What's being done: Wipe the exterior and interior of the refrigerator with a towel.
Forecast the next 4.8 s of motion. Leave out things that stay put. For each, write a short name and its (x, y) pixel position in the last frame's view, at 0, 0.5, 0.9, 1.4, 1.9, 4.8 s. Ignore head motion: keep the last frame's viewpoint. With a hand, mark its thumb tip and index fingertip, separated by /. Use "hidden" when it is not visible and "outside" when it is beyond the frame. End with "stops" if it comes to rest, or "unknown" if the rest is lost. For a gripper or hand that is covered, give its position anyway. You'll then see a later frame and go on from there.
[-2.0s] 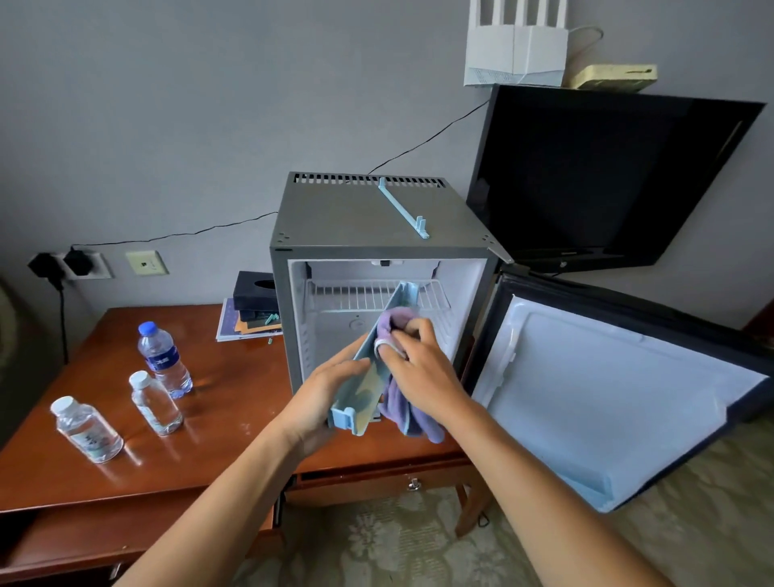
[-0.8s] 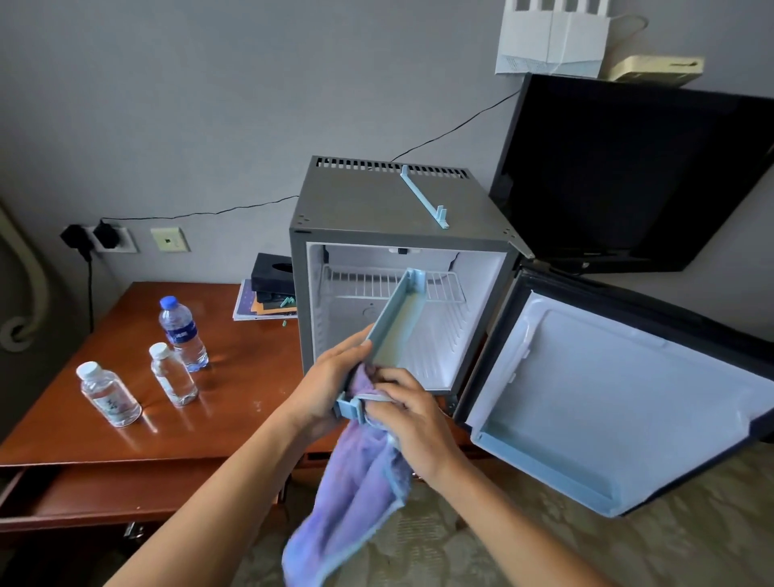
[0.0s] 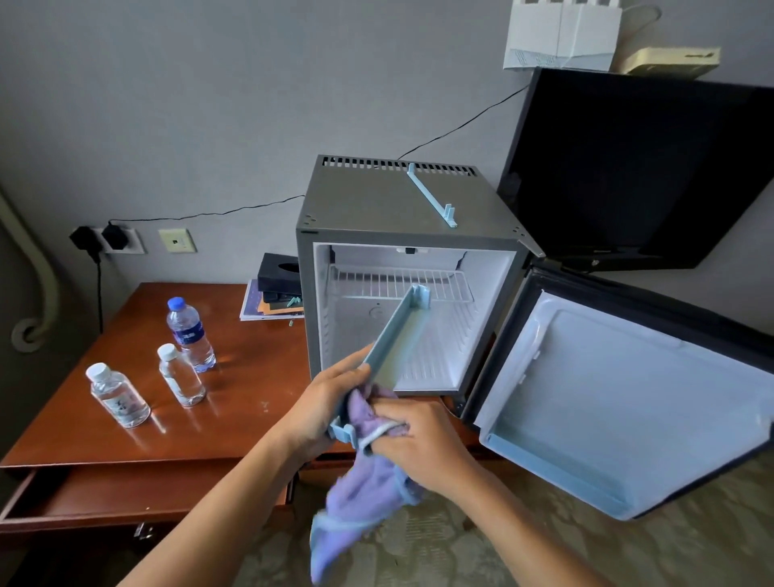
purple towel: (366, 478) (469, 348) (448, 394) (444, 394) (445, 392) (398, 489)
light blue fridge door tray: (389, 357) (398, 394) (381, 416) (367, 420) (370, 355) hidden
left hand: (373, 370)/(390, 352) (391, 403)/(409, 364) (368, 417)/(397, 377) (363, 423)/(389, 384) (371, 354)/(381, 365) unknown
right hand: (367, 431)/(375, 440) (461, 322)/(448, 286) (452, 342)/(465, 329) (459, 348)/(445, 325) (472, 312)/(460, 325) (395, 360)/(407, 359)

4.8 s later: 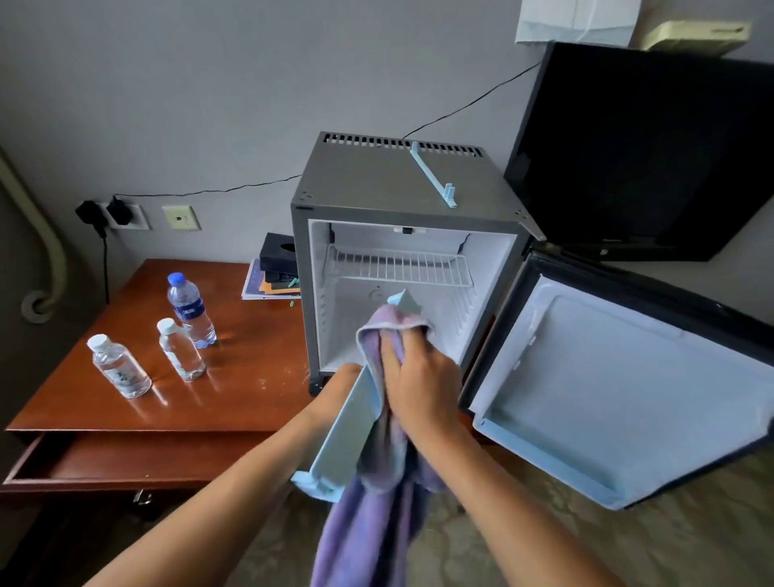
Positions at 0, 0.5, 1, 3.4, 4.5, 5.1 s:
purple towel: (381, 466) (329, 420) (362, 457) (358, 454) (484, 335) (439, 258)
light blue fridge door tray: hidden hidden (359, 364) (360, 274) (360, 217) (370, 179)
right hand: (384, 338)/(397, 339) (328, 394)/(339, 393) (354, 377)/(351, 363) (351, 345)/(360, 325) (492, 275)/(469, 292) (461, 220)/(446, 231)

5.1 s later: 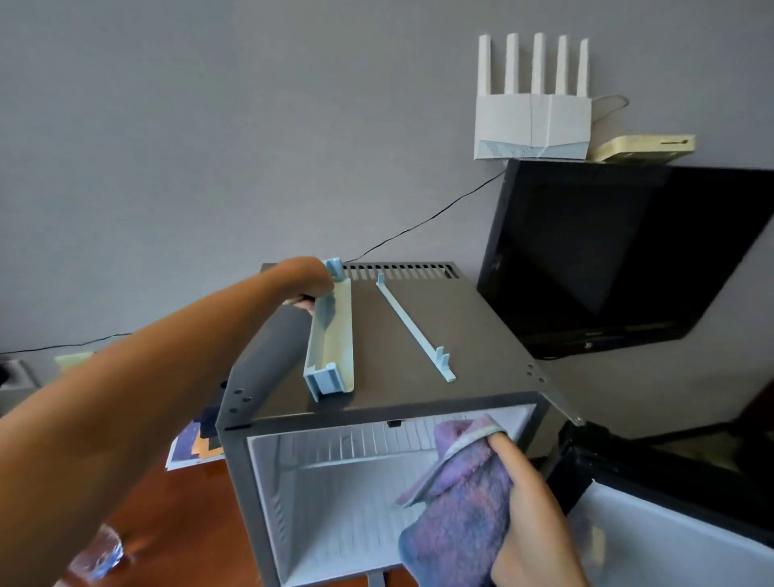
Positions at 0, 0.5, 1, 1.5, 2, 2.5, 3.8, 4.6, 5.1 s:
purple towel: (460, 508) (464, 508) outside outside outside outside outside outside outside
thin light blue plastic rail: (414, 328) (427, 344) (438, 359) (512, 550) outside outside outside outside (376, 584)
left hand: (322, 283)/(319, 289) (454, 343)/(426, 340) (444, 384)/(438, 394) outside outside outside outside outside (379, 571)/(397, 585)
right hand: (483, 440)/(459, 448) (479, 423)/(449, 446) (538, 485)/(495, 499) outside outside (420, 497)/(414, 527) (460, 539)/(463, 530) (472, 461)/(440, 500) (446, 543)/(406, 555)

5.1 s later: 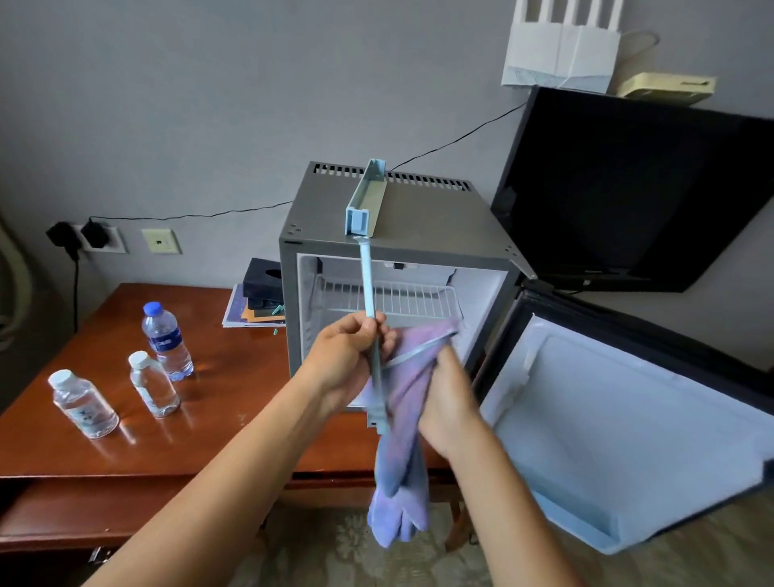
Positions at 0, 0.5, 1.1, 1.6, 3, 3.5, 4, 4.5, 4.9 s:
purple towel: (405, 424) (402, 502) (417, 456) (415, 464) (497, 537) (516, 532) (491, 571) outside outside
thin light blue plastic rail: (373, 335) (352, 371) (379, 398) (398, 412) (465, 502) (461, 514) (470, 480) (415, 450) (404, 465)
left hand: (375, 326)/(385, 326) (396, 354)/(382, 321) (377, 395)/(360, 427) (397, 404)/(381, 445) (477, 412)/(512, 464) (464, 398)/(506, 474) (471, 392)/(494, 422) (417, 404)/(438, 409) (399, 396)/(424, 400)
right hand: (422, 332)/(394, 341) (377, 392)/(402, 429) (427, 382)/(414, 381) (427, 362)/(418, 367) (469, 457)/(466, 449) (475, 394)/(472, 397) (463, 417)/(462, 389) (422, 476)/(405, 454) (419, 487)/(415, 484)

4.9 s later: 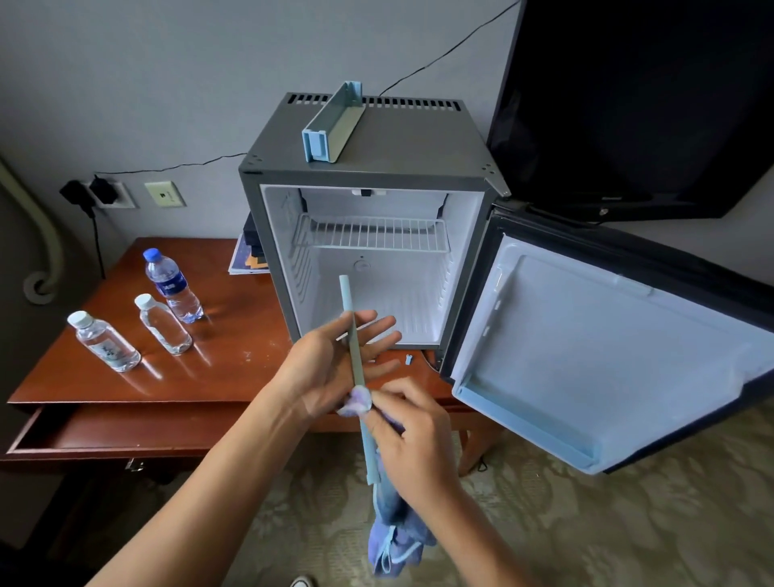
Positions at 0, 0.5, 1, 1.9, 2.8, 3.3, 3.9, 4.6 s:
purple towel: (393, 514) (404, 484) (416, 537) (408, 411) (338, 348) (301, 326) (317, 333) (317, 346)
thin light blue plastic rail: (359, 381) (352, 369) (366, 393) (306, 376) (291, 332) (274, 330) (266, 331) (263, 329)
small light blue plastic end piece: (409, 359) (409, 359) (409, 359) (409, 359) (353, 293) (317, 273) (315, 276) (325, 281)
left hand: (355, 318)/(380, 322) (349, 309)/(360, 306) (372, 356)/(374, 340) (318, 352)/(331, 356) (295, 333)/(313, 327) (277, 329)/(297, 325) (275, 326)/(291, 317) (271, 325)/(287, 318)
right hand: (364, 398)/(363, 396) (388, 415)/(378, 415) (376, 473)/(375, 467) (404, 360)/(412, 361) (350, 296)/(351, 287) (322, 281)/(317, 258) (317, 285)/(309, 271) (329, 282)/(317, 272)

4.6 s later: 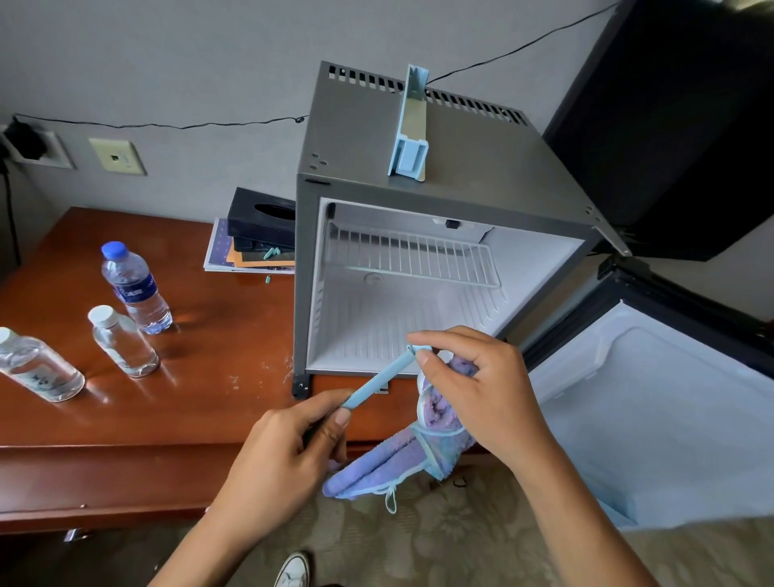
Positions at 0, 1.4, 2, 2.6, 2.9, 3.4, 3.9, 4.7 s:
purple towel: (417, 445) (398, 459) (422, 450) (494, 451) (561, 428) (499, 302) (470, 280) (442, 250)
light blue fridge door tray: (411, 125) (411, 125) (411, 125) (411, 125) (411, 125) (410, 108) (390, 110) (396, 134)
thin light blue plastic rail: (336, 415) (356, 403) (374, 442) (430, 361) (493, 258) (488, 164) (467, 157) (410, 107)
small light blue plastic end piece: (421, 350) (393, 352) (418, 333) hidden hidden hidden hidden hidden
left hand: (346, 409)/(370, 400) (365, 397)/(386, 407) (386, 407)/(406, 421) (446, 311)/(456, 307) (502, 209)/(526, 229) (393, 87)/(399, 103) (366, 105)/(358, 110) (408, 76)/(401, 101)
right hand: (426, 352)/(411, 337) (396, 358)/(396, 350) (421, 338)/(420, 331) (473, 313)/(473, 341) (527, 256)/(513, 295) (477, 153)/(474, 176) (454, 163)/(464, 174) (402, 91)/(429, 99)

